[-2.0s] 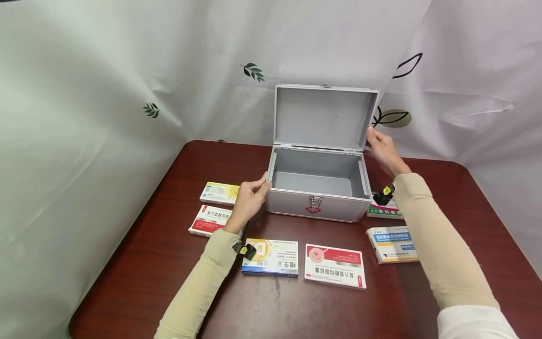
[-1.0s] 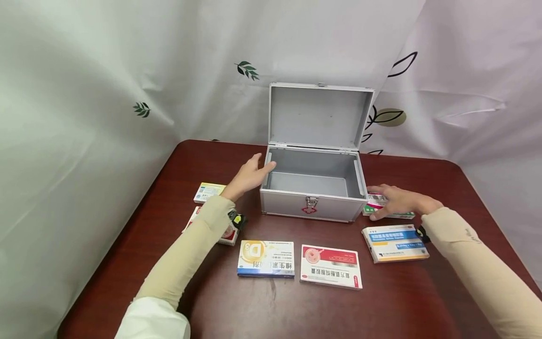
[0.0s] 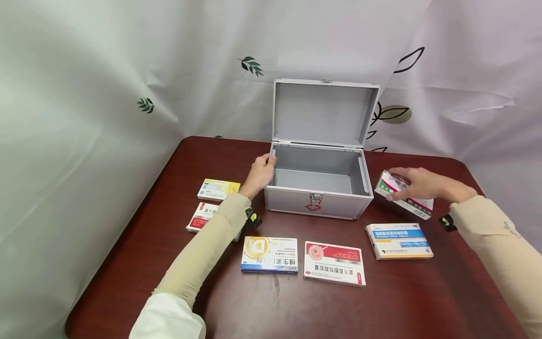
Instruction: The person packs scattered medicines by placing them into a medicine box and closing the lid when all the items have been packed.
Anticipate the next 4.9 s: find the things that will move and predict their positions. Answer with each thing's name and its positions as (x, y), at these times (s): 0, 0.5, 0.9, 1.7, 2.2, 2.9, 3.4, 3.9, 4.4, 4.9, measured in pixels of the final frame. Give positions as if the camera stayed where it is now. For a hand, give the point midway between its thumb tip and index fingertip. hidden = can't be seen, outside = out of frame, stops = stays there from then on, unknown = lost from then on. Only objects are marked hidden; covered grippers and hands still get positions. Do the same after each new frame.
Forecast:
white, pink and green medicine box: (404, 195) (396, 170) (363, 165) (309, 174) (290, 177) (285, 180) stops
right hand: (388, 186) (380, 161) (352, 156) (295, 158) (281, 160) (275, 174) (278, 180) (282, 187) (289, 189) (291, 171)

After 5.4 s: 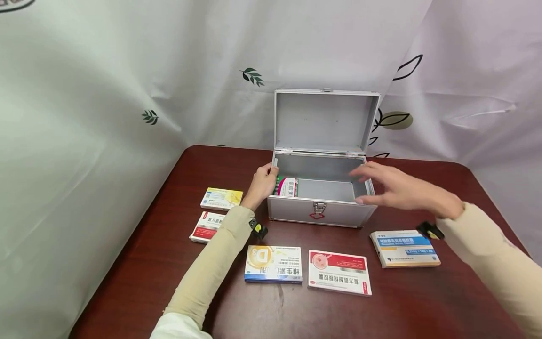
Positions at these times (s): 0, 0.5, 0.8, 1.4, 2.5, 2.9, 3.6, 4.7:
white, blue and orange medicine box: (405, 249) (405, 249) (407, 245) (409, 238) (351, 171) (325, 181) (312, 189) (312, 191)
right hand: (352, 188) (389, 229) (388, 252) (394, 237) (333, 165) (311, 176) (304, 185) (307, 196)

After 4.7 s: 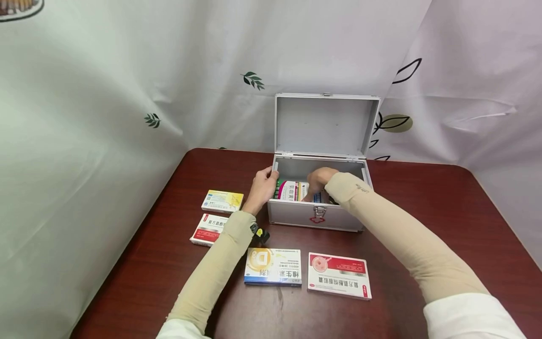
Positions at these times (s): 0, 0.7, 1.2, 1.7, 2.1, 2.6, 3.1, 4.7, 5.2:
red and white medicine box: (339, 276) (339, 276) (339, 276) (339, 276) (338, 276) (344, 245) (339, 184) (339, 197) (339, 197)
right hand: (307, 198) (309, 186) (307, 193) (314, 258) (321, 280) (327, 242) (329, 182) (335, 204) unknown

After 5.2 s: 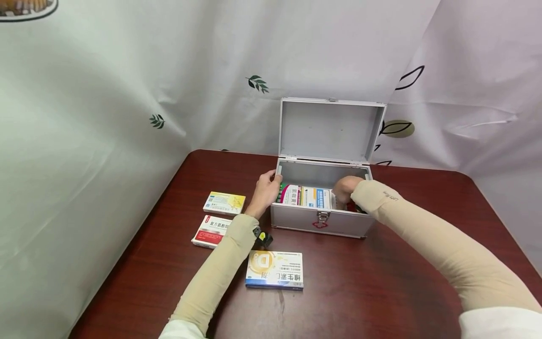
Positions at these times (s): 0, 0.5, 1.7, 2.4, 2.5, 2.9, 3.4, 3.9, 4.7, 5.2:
white and blue vitamin D box: (274, 270) (274, 270) (274, 270) (274, 270) (274, 270) (274, 270) (275, 270) (284, 245) (300, 175) (304, 185)
left hand: (276, 172) (276, 172) (276, 172) (271, 176) (267, 184) (272, 235) (279, 275) (287, 244) (305, 167) (313, 170)

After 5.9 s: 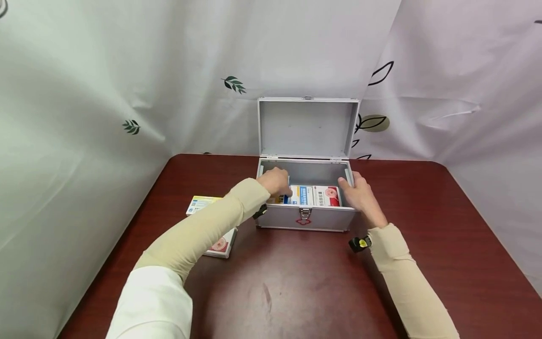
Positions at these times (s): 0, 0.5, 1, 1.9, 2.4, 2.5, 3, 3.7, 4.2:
red and white medicine box: (213, 242) (213, 242) (213, 242) (213, 242) (213, 242) (213, 242) (205, 239) (206, 231) (236, 193)
left hand: (283, 192) (280, 194) (281, 196) (273, 182) (229, 231) (220, 241) (211, 247) (215, 231) (244, 187)

